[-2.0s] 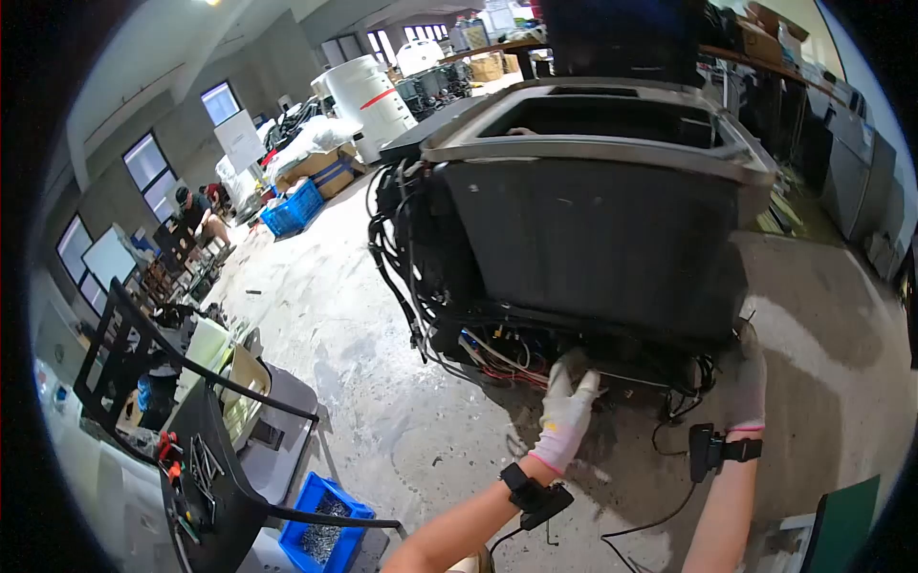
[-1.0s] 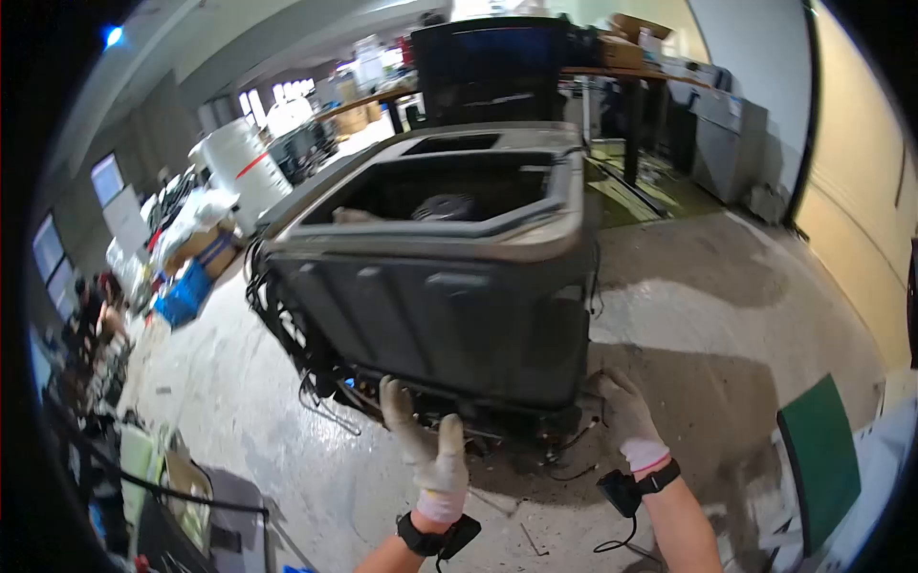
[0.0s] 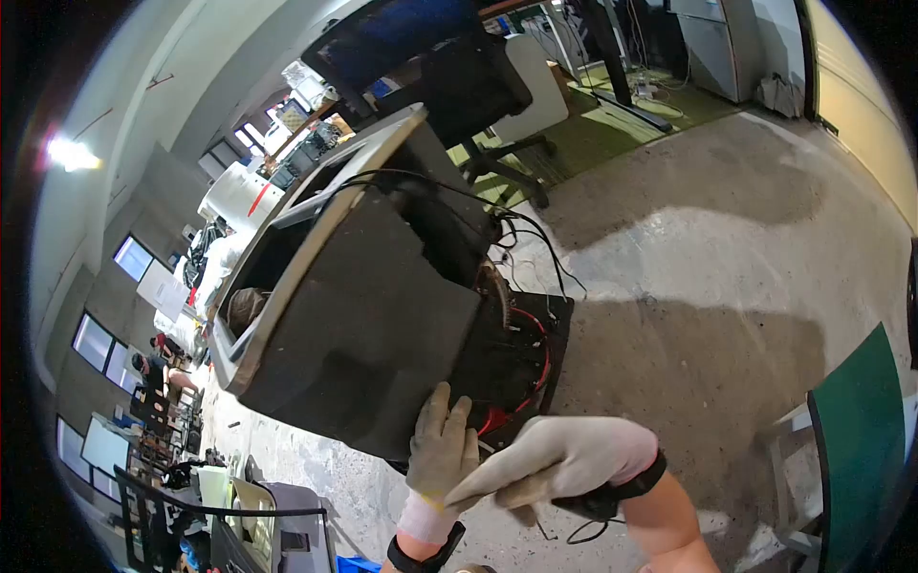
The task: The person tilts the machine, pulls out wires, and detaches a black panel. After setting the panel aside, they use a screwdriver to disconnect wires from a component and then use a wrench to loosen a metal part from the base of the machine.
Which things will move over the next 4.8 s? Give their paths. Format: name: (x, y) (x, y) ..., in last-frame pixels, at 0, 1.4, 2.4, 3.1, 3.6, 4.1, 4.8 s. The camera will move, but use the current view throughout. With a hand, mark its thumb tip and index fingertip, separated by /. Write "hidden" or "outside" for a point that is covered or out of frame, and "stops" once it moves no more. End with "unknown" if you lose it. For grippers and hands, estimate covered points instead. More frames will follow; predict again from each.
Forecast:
large black wheeled machine with exposed wiring: (387, 308) (366, 323) (380, 409) (409, 365) (395, 361) (387, 362) (330, 380)
left hand: (474, 436)/(461, 403) (473, 346)/(466, 342) (487, 462)/(485, 461) (432, 544)/(365, 518) (382, 507)/(324, 493) (427, 455)/(408, 447) (428, 527)/(425, 522)
right hand: (504, 505)/(456, 497) (556, 308)/(565, 312) (553, 526)/(556, 522) (619, 495)/(617, 489) (587, 356)/(588, 352) (567, 391)/(571, 389) (532, 472)/(534, 456)

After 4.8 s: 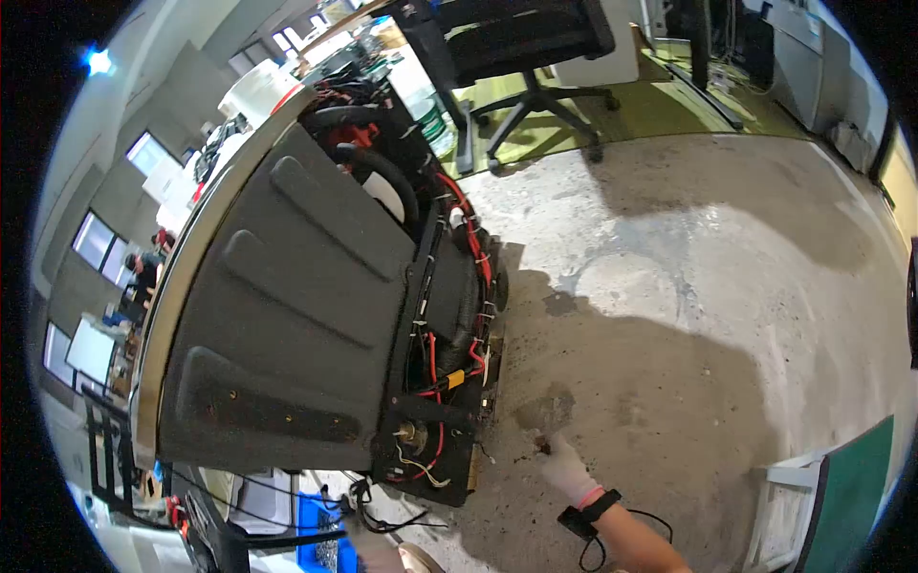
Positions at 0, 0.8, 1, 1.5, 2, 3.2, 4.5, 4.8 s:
large black wheeled machine with exposed wiring: (323, 301) (303, 301) (296, 300) (297, 300) (308, 304) stops
thin dark hex key: hidden (543, 450) (577, 415) (560, 399) (495, 236) hidden (358, 434) (344, 475)
L-shaped metal wrench: hidden hidden hidden (655, 338) hidden hidden (441, 452) hidden
left hand: (405, 492)/(401, 484) (387, 455)/(375, 443) (397, 447)/(395, 438) (443, 383)/(440, 373) (493, 376)/(491, 374) (470, 371)/(472, 366) (431, 441)/(438, 436) (447, 474)/(446, 471)
right hand: (533, 454)/(538, 436) (591, 426)/(587, 414) (629, 388)/(625, 376) (663, 366)/(667, 360) (639, 231)/(650, 223) (509, 163)/(507, 173) (460, 442)/(464, 438) (430, 457)/(434, 449)

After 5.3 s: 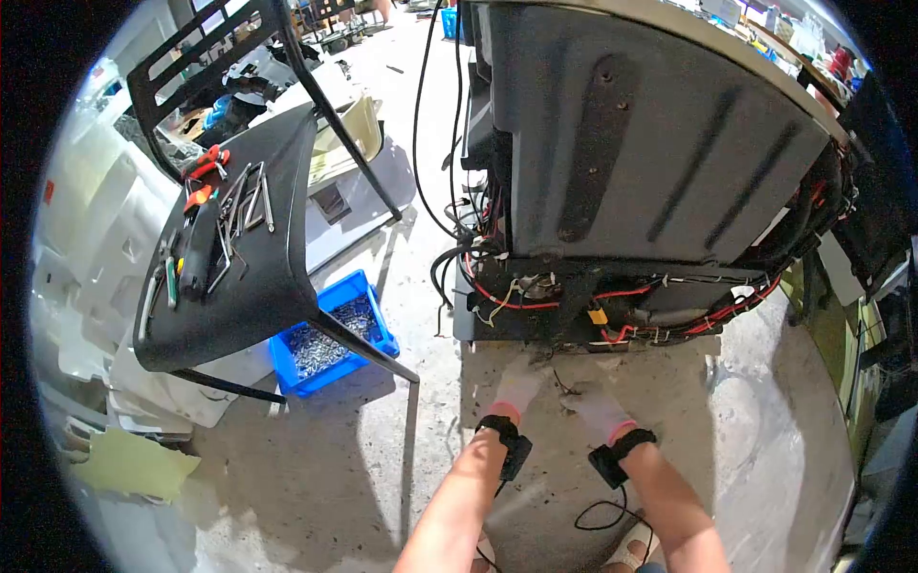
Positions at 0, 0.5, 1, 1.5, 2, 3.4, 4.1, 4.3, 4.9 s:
thin dark hex key: (559, 381) (576, 378) (571, 381) (569, 381) (578, 376) (606, 387) (614, 376) (619, 378) (622, 389)
L-shaped metal wrench: hidden hidden hidden (478, 296) (490, 345) hidden hidden hidden hidden
left hand: (542, 370)/(530, 359) (551, 356)/(528, 344) (529, 335)/(520, 337) (485, 295)/(485, 287) (510, 344)/(495, 333) (610, 367)/(605, 365) (616, 353)/(613, 353) (620, 353)/(615, 357) (627, 362)/(617, 358)
right hand: (561, 415)/(569, 401) (580, 401)/(581, 403) (575, 402)/(578, 410) (575, 400)/(576, 405) (577, 404)/(580, 403) (606, 399)/(602, 385) (616, 384)/(613, 369) (615, 389)/(614, 373) (616, 399)/(619, 375)

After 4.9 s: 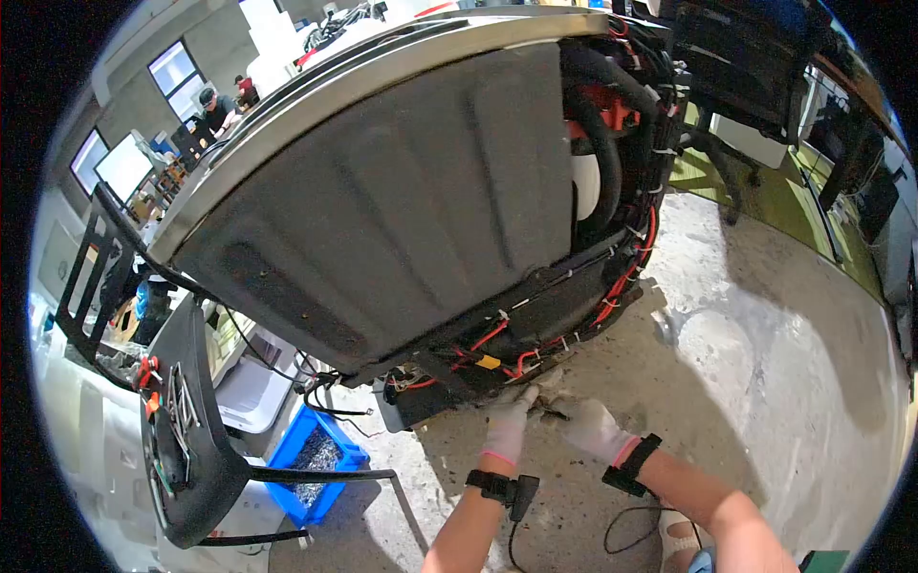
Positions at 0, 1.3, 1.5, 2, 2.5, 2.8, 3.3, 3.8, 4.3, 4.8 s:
thin dark hex key: (549, 413) (614, 349) (634, 336) (634, 340) (618, 350) (625, 342) (643, 330) (674, 304) (669, 281) (664, 262)
left hand: (537, 389)/(532, 385) (514, 368)/(525, 375) (518, 369)/(527, 377) (512, 368)/(521, 370) (510, 371)/(524, 379) (508, 370)/(522, 378) (528, 349)/(507, 333) (529, 349)/(504, 334) (511, 360)/(506, 346) (468, 278)/(414, 264)
right hand: (546, 426)/(541, 401) (621, 360)/(617, 365) (639, 343)/(632, 351) (638, 347)/(631, 353) (630, 368)/(628, 374) (639, 359)/(634, 359) (656, 348)/(652, 347) (672, 317)/(670, 324) (677, 263)/(671, 268) (666, 271)/(659, 277)

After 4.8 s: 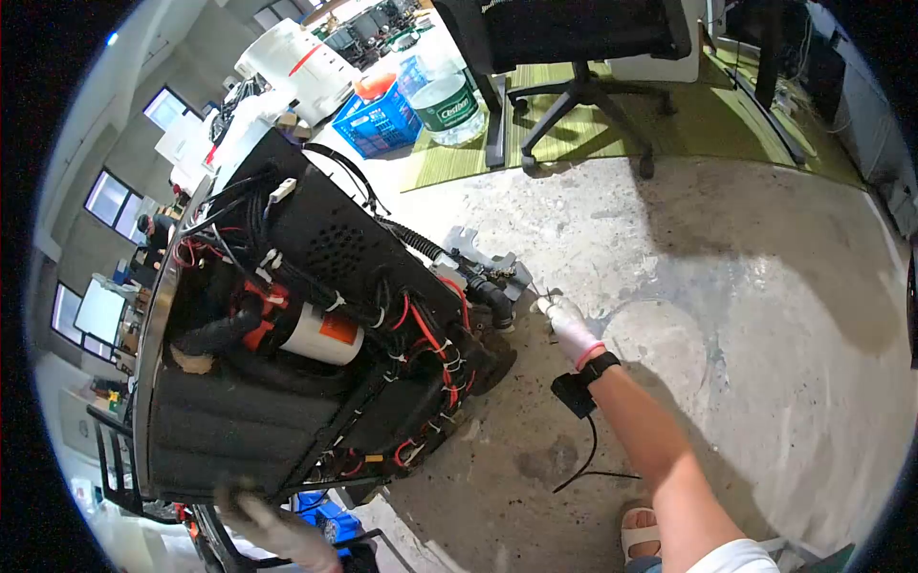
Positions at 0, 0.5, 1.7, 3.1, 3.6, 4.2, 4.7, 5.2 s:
large black wheeled machine with exposed wiring: (308, 337) (304, 338) (295, 321) (283, 311) (271, 307) (272, 307) (256, 311) (256, 311)
thin dark hex key: (536, 291) (508, 300) (476, 358) (492, 359) (495, 350) (410, 322) (379, 391) (373, 408)
L-shaped metal wrench: hidden hidden hidden hidden hidden hidden (352, 387) (371, 422)
left hand: (236, 494)/(222, 481) (159, 393)/(123, 368) (138, 396)/(141, 387) (195, 326)/(160, 295) (181, 349)/(148, 323) (172, 370)/(144, 328) (359, 406)/(346, 388) (376, 416)/(384, 417)
right hand: (540, 302)/(536, 309) (520, 313)/(527, 324) (481, 369)/(481, 365) (484, 348)/(484, 355) (510, 336)/(507, 341) (418, 313)/(431, 312) (398, 373)/(385, 374) (369, 416)/(374, 399)

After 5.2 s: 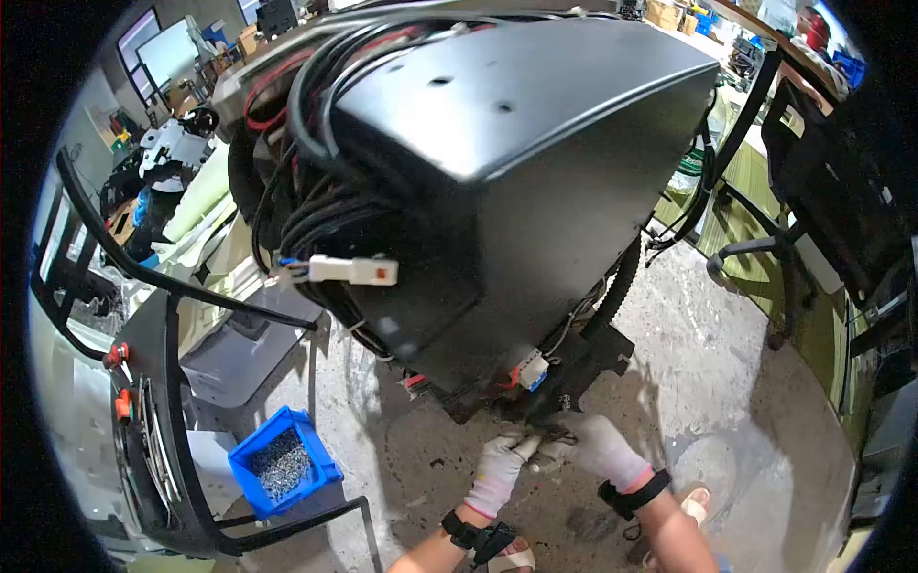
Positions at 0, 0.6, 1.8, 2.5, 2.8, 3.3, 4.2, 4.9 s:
thin dark hex key: (552, 437) (518, 425) (544, 434) (559, 443) (535, 438) (505, 441) (527, 430) (544, 414)
L-shaped metal wrench: (521, 440) (490, 419) (518, 442) (541, 432) (511, 426) hidden hidden (529, 431)
left hand: (538, 440)/(540, 443) (501, 413)/(506, 411) (533, 442)/(529, 438) (555, 427)/(553, 423) (519, 422)/(522, 424) (485, 420)/(488, 435) (488, 408)/(490, 412) (548, 427)/(545, 425)
right hand: (549, 447)/(552, 423) (516, 436)/(517, 433) (542, 449)/(544, 429) (581, 444)/(576, 437) (553, 449)/(545, 452) (509, 448)/(508, 451) (537, 442)/(529, 423) (560, 418)/(552, 409)

